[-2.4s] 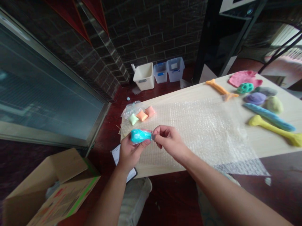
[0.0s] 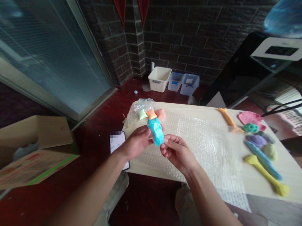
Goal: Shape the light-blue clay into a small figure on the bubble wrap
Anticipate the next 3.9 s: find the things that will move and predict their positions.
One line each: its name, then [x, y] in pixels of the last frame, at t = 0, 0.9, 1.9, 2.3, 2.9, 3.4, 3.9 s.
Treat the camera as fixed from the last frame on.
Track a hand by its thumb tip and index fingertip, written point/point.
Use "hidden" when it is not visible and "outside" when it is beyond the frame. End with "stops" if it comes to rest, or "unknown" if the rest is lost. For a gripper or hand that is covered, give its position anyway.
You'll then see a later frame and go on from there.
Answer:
light-blue clay in clear packet: [156, 131] [157, 129] [165, 133] [161, 129] [156, 128] [157, 128] [163, 132]
left hand: [151, 129]/[158, 131] [162, 137]/[159, 133] [167, 142]/[165, 138] [164, 135]/[163, 136] [159, 132]/[164, 134] [158, 127]/[164, 134] [164, 134]/[169, 139]
right hand: [162, 139]/[161, 143] [161, 141]/[156, 139] [166, 141]/[168, 144] [166, 138]/[165, 140] [159, 141]/[158, 138] [164, 137]/[162, 133] [163, 138]/[162, 136]

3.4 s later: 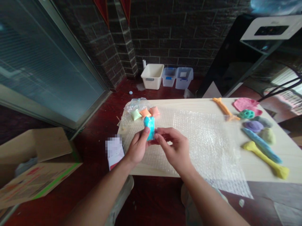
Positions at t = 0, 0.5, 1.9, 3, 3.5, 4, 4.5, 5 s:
light-blue clay in clear packet: [150, 127] [156, 131] [158, 128] [159, 127] [160, 128] [166, 136] [160, 139] [156, 144]
left hand: [149, 127]/[158, 132] [156, 132]/[164, 136] [155, 132]/[155, 148] [158, 131]/[156, 147] [159, 133]/[157, 149] [155, 137]/[154, 143] [156, 140]/[157, 142] [153, 138]/[153, 142]
right hand: [156, 135]/[155, 131] [155, 137]/[155, 135] [161, 135]/[164, 143] [164, 132]/[167, 142] [164, 133]/[167, 142] [169, 132]/[173, 139] [167, 134]/[169, 141] [161, 137]/[163, 141]

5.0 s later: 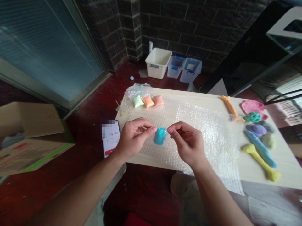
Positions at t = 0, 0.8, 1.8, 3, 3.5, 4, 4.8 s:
light-blue clay in clear packet: [160, 136] [163, 134] [161, 140] [164, 136] [157, 137] [159, 141] [159, 142]
right hand: [167, 128]/[168, 133] [168, 127]/[168, 132] [165, 125]/[167, 132] [171, 124]/[172, 130] [162, 130]/[163, 135] [165, 127]/[166, 134] [162, 125]/[164, 140]

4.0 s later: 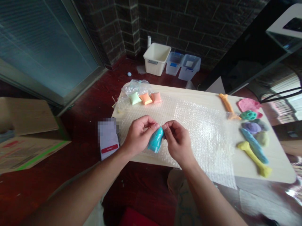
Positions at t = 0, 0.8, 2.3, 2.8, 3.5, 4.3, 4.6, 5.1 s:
light-blue clay in clear packet: [156, 139] [156, 140] [154, 136] [157, 136] [166, 130] [59, 119] [54, 120] [52, 123]
left hand: [161, 124]/[157, 129] [159, 123]/[155, 129] [158, 122]/[156, 127] [160, 120]/[157, 126] [172, 124]/[168, 130] [39, 111]/[67, 119] [31, 112]/[66, 122] [34, 118]/[65, 126]
right hand: [163, 124]/[164, 131] [159, 123]/[162, 138] [158, 131]/[154, 137] [167, 123]/[166, 131] [180, 122]/[177, 131] [113, 151]/[114, 172] [114, 151]/[114, 170] [108, 150]/[109, 168]

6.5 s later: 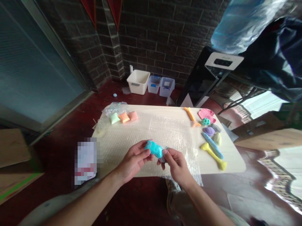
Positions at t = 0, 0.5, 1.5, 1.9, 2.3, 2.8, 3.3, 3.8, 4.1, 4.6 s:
light-blue clay in clear packet: [155, 149] [150, 144] [145, 158] [144, 161] [144, 163] [147, 164] [144, 161] [146, 160] [147, 160] [146, 153]
left hand: [151, 150]/[152, 143] [153, 149]/[154, 147] [158, 164]/[148, 165] [158, 166]/[145, 169] [159, 168]/[149, 170] [161, 177]/[157, 165] [159, 170]/[146, 171] [160, 163]/[148, 174] [159, 166]/[147, 172] [152, 157]/[150, 158]
right hand: [163, 150]/[160, 162] [159, 147]/[158, 144] [156, 149]/[152, 152] [155, 150]/[151, 152] [153, 152]/[150, 154] [157, 148]/[153, 151] [154, 150]/[152, 153] stops

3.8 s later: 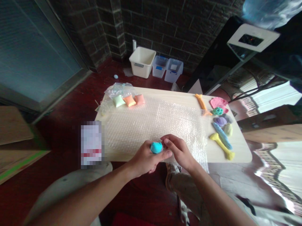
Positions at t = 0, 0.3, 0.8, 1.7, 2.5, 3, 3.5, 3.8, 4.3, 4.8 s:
light-blue clay in clear packet: [156, 148] [158, 148] [157, 141] [162, 142] [161, 145] [162, 144] [163, 144] [162, 146] [162, 152] [160, 148]
left hand: [173, 152]/[160, 162] [172, 155]/[159, 160] [164, 145]/[161, 146] [169, 149]/[167, 145] [166, 150]/[162, 148] [168, 148]/[165, 146] [170, 148]/[167, 145] [172, 152]/[168, 151] [174, 163]/[167, 160] [168, 146]/[164, 157]
right hand: [164, 139]/[161, 142] [165, 139]/[161, 143] [166, 139]/[161, 141] [167, 138]/[163, 142] [168, 143]/[165, 137] [166, 146]/[165, 138] [170, 147]/[166, 142] [169, 147]/[165, 143] [167, 147]/[165, 148] [167, 142]/[163, 139]

